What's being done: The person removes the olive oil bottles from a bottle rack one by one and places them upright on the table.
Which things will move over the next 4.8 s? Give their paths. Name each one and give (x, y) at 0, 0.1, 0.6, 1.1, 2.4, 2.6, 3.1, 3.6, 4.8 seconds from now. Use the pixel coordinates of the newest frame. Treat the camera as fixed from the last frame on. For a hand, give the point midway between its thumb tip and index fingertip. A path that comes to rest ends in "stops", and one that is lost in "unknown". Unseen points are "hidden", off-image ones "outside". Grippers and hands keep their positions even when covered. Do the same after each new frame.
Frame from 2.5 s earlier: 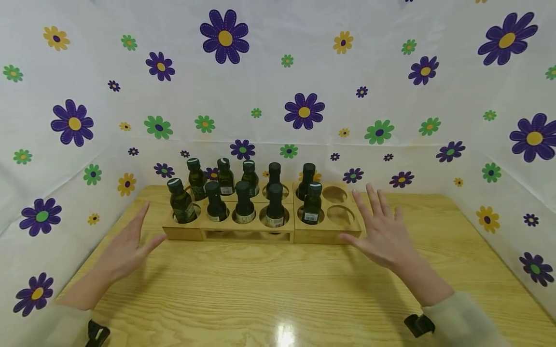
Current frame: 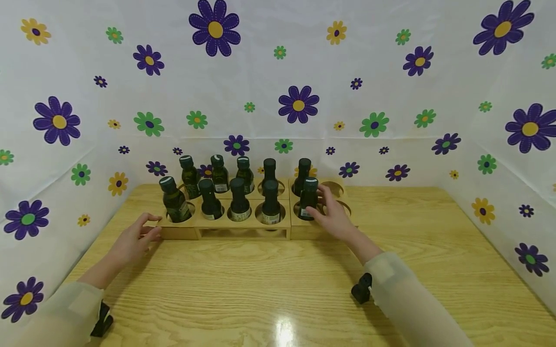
dark green olive oil bottle with white-marked cap: (308, 200) (308, 199) (309, 200) (309, 200) (330, 182) (336, 182) (353, 181) (371, 178) (369, 195)
right hand: (310, 196) (310, 196) (310, 196) (311, 195) (332, 177) (337, 178) (353, 176) (371, 174) (370, 188)

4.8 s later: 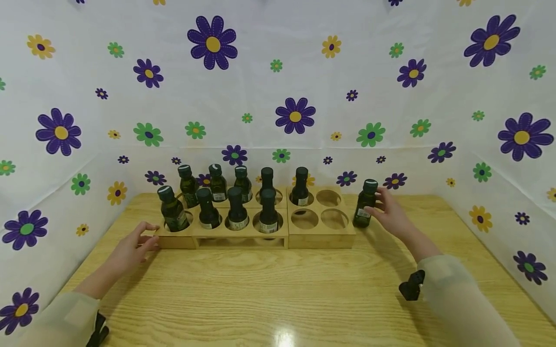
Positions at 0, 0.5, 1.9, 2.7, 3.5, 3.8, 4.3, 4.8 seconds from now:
right hand: (367, 197) (366, 198) (380, 193) (348, 196) (320, 188) (311, 187) (303, 187) (301, 189)

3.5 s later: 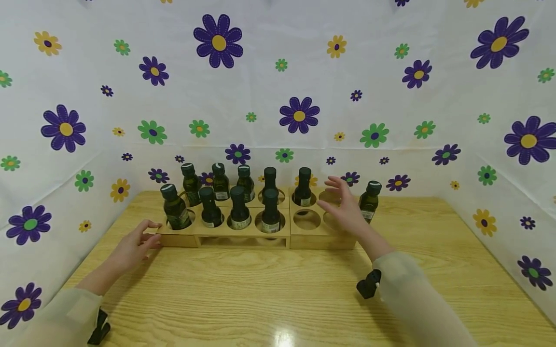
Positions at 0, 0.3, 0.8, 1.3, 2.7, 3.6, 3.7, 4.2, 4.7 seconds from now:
dark green olive oil bottle: (303, 187) (303, 187) (303, 187) (303, 186) (304, 185) (315, 180) (320, 178) (345, 181) (365, 195)
right hand: (323, 188) (314, 187) (306, 187) (303, 189) (304, 187) (315, 181) (320, 179) (344, 182) (363, 197)

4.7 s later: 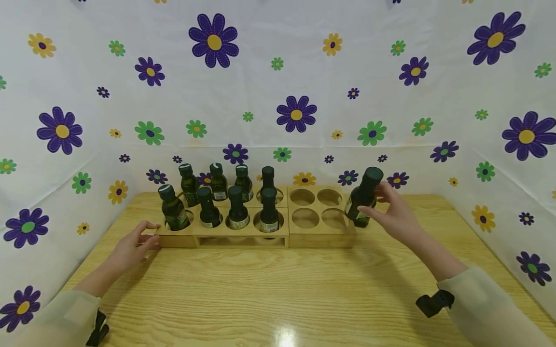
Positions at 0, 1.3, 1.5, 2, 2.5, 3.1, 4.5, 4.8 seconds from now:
dark green olive oil bottle: (363, 194) (396, 205) (392, 205) (389, 205) stops
right hand: (361, 195) (394, 204) (391, 203) (386, 203) (385, 203) (399, 193) (296, 211) (284, 210)

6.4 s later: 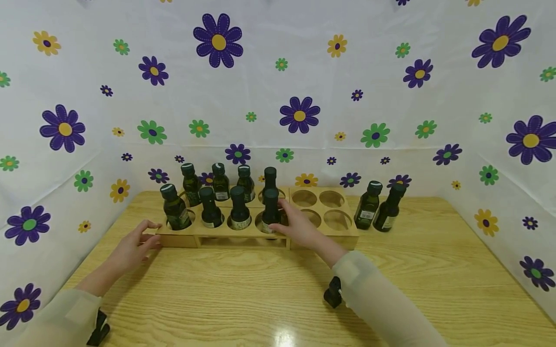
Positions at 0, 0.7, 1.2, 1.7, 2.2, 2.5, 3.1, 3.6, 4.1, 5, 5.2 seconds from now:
dark green olive oil bottle with pale label: (271, 211) (274, 209) (279, 205) (304, 197) (344, 200) (370, 203) (407, 213) (417, 215) (414, 213) stops
right hand: (272, 212) (275, 210) (281, 206) (304, 197) (342, 203) (367, 205) (402, 213) (414, 212) (410, 210) (430, 199) (429, 197)

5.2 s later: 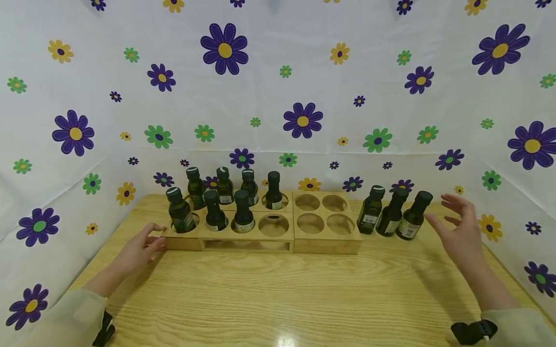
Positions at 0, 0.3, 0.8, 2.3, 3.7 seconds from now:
right hand: (431, 201) (398, 199) (330, 196) (276, 195) (280, 185)

